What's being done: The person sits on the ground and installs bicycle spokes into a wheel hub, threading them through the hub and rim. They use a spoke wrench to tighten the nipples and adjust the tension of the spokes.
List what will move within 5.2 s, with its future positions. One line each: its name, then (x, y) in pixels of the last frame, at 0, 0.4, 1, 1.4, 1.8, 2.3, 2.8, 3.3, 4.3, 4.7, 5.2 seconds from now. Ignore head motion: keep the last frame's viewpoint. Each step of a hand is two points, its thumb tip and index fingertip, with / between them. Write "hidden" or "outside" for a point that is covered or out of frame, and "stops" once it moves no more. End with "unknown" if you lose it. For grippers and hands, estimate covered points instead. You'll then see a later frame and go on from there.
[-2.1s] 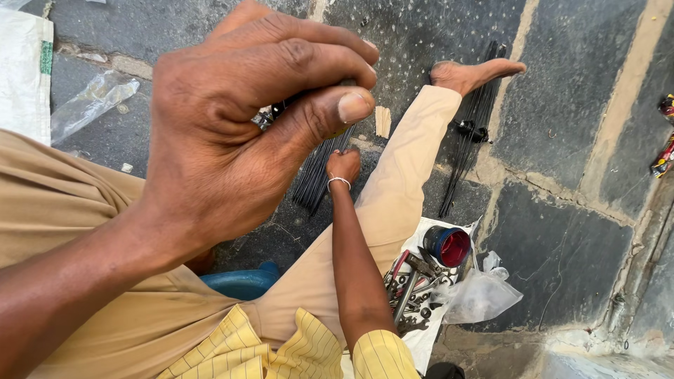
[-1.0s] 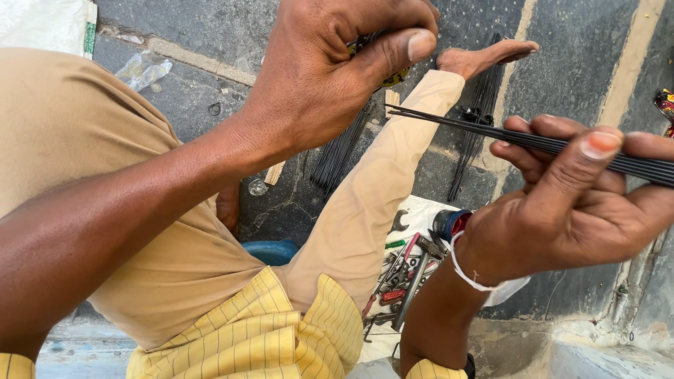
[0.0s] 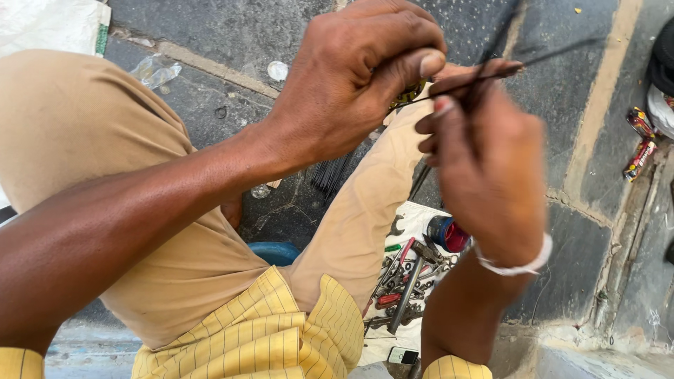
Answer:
black bicycle wheel hub: (406, 91) (392, 72) (391, 65) (392, 76) (411, 93) (406, 92) (404, 68) (412, 86) (420, 97) (418, 100) (423, 90)
bunch of black spokes: (479, 72) (541, 143) (527, 140) (500, 88) (578, 163) (547, 136) (523, 134) (577, 154) (569, 154) (556, 153) (480, 108)
left hand: (433, 59)/(429, 53) (424, 35)/(424, 36) (446, 67)/(433, 58) (437, 80)/(423, 72) (440, 79)/(438, 74) (442, 80)/(435, 70) (450, 65)/(432, 59) (464, 98)/(451, 82) (457, 75)/(453, 70) (452, 79)/(451, 73) (456, 60)/(449, 61)
right hand: (439, 89)/(431, 83) (600, 132)/(576, 109) (555, 139)/(557, 126) (463, 96)/(460, 102) (648, 158)/(622, 138) (561, 126)/(564, 113) (488, 116)/(487, 99) (622, 156)/(621, 132) (629, 170)/(619, 122) (593, 162)/(601, 129) (482, 109)/(467, 107)

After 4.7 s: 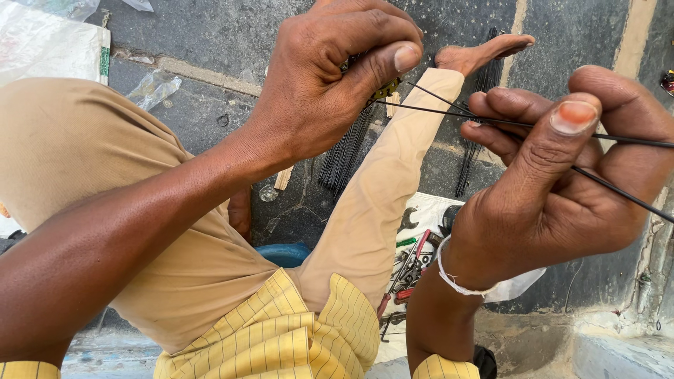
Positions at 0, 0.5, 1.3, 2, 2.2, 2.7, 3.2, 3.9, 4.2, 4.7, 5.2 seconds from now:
black bicycle wheel hub: (379, 84) (382, 72) (379, 77) (384, 81) (378, 81) (395, 90) (396, 117) (378, 97) (356, 39) (373, 67) (354, 102)
bunch of black spokes: (527, 126) (450, 86) (519, 139) (527, 104) (375, 102) hidden hidden hidden hidden hidden hidden
left hand: (411, 58)/(411, 51) (410, 36)/(406, 39) (404, 44)/(406, 41) (402, 48)/(401, 49) (406, 40)/(406, 41) (428, 58)/(426, 61) (431, 79)/(423, 92) (438, 72)/(430, 61) outside outside outside
right hand: (564, 132)/(574, 96) (449, 87)/(437, 86) (580, 158)/(581, 104) (480, 90)/(476, 77) (386, 107)/(394, 94) (392, 117)/(428, 72) (409, 114)/(450, 81) (347, 117)/(395, 62) (367, 127)/(381, 98) outside unknown

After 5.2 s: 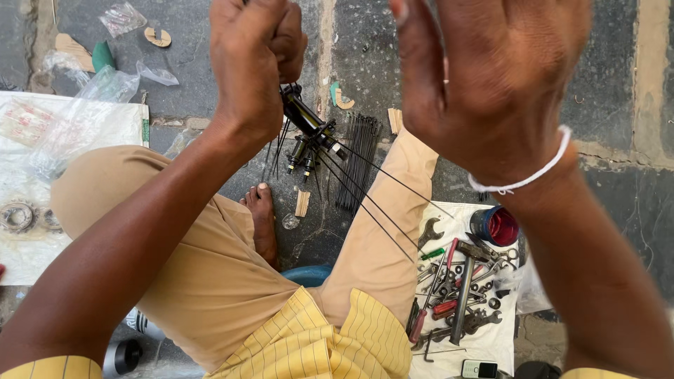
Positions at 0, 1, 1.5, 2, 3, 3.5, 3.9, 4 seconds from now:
black bicycle wheel hub: (305, 119) (290, 118) (281, 135) (290, 146) (286, 109) (275, 112) (304, 145) (309, 144)
left hand: outside/(301, 6) outside/(243, 29) outside/(317, 37) (318, 18)/(332, 60) outside/(282, 28) outside/(282, 19) (287, 23)/(323, 69) (298, 29)/(331, 73)

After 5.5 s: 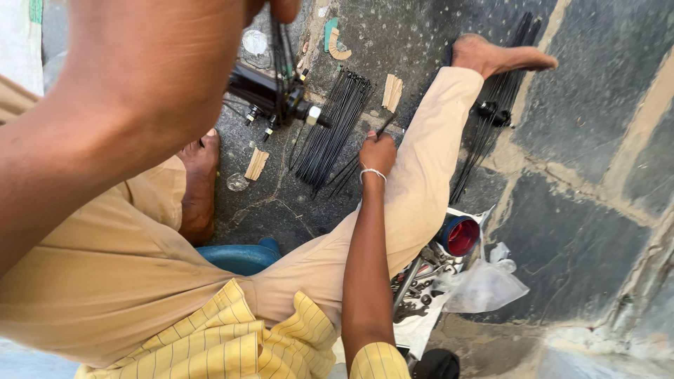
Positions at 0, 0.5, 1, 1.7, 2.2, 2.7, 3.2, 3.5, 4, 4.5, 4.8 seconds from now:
black bicycle wheel hub: hidden (266, 116) (256, 135) (240, 167) (278, 225) (307, 209) (299, 215) (296, 214) stops
bunch of black spokes: (363, 153) (404, 157) (440, 173) (428, 213) (452, 343) (380, 357) outside (373, 366) (476, 371) outside outside
right hand: (372, 131)/(375, 140) (399, 150)/(399, 148) (443, 166)/(439, 163) (428, 205)/(426, 194) outside/(472, 369) outside outside (340, 302)/(370, 306) (476, 364)/(475, 322) outside/(464, 376) outside

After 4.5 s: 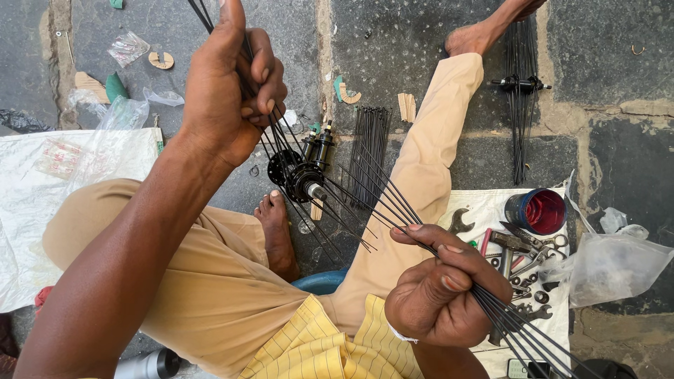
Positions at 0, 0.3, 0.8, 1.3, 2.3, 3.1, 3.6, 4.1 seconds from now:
black bicycle wheel hub: (296, 176) (297, 175) (284, 163) (266, 135) (268, 135) (265, 120) (260, 126) (270, 118)
bunch of black spokes: (458, 268) (458, 278) (353, 117) (453, 129) (275, 65) (332, 92) (236, 33) (388, 107)
left hand: (221, 2)/(252, 79) outside/(251, 79) outside/(222, 55) outside/(154, 23) outside/(149, 27) (103, 5)/(143, 30) (106, 6)/(146, 30) (112, 11)/(149, 30)
right hand: (458, 271)/(459, 249) (440, 261)/(447, 236) (335, 149)/(332, 131) (591, 103)/(536, 103) (284, 106)/(283, 90) (354, 39)/(376, 11) (214, 67)/(225, 65) (485, 69)/(478, 58)

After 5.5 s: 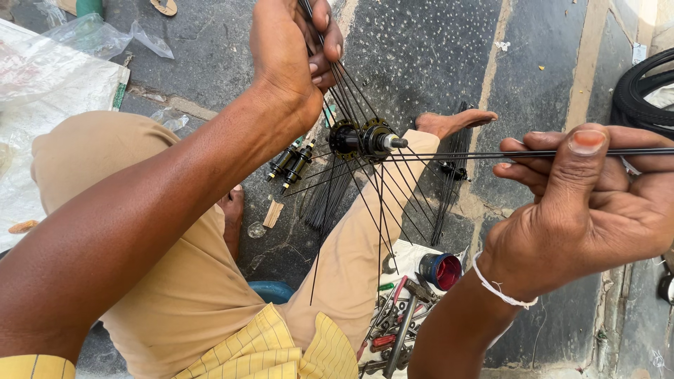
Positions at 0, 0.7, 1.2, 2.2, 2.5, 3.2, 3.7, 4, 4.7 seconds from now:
black bicycle wheel hub: (361, 140) (362, 144) (370, 140) (350, 126) (370, 118) (356, 139) (350, 147) stops
bunch of black spokes: (532, 154) (423, 142) hidden hidden hidden hidden hidden hidden hidden
bunch of black spokes: hidden hidden hidden hidden hidden (386, 180) (460, 261) (460, 268) (451, 272)
left hand: outside/(318, 25) outside/(326, 28) outside/(347, 14) (331, 15)/(322, 57) (343, 26)/(329, 68) (358, 24)/(344, 56) (347, 4)/(336, 57) (346, 1)/(339, 64) outside/(338, 66)
right hand: (582, 131)/(580, 134) (384, 185)/(450, 105) (356, 161)/(390, 118) (369, 168)/(366, 172) (348, 179)/(354, 177) (400, 172)/(397, 174) (540, 338)/(506, 301) (529, 337)/(498, 305) (503, 323)/(472, 294)

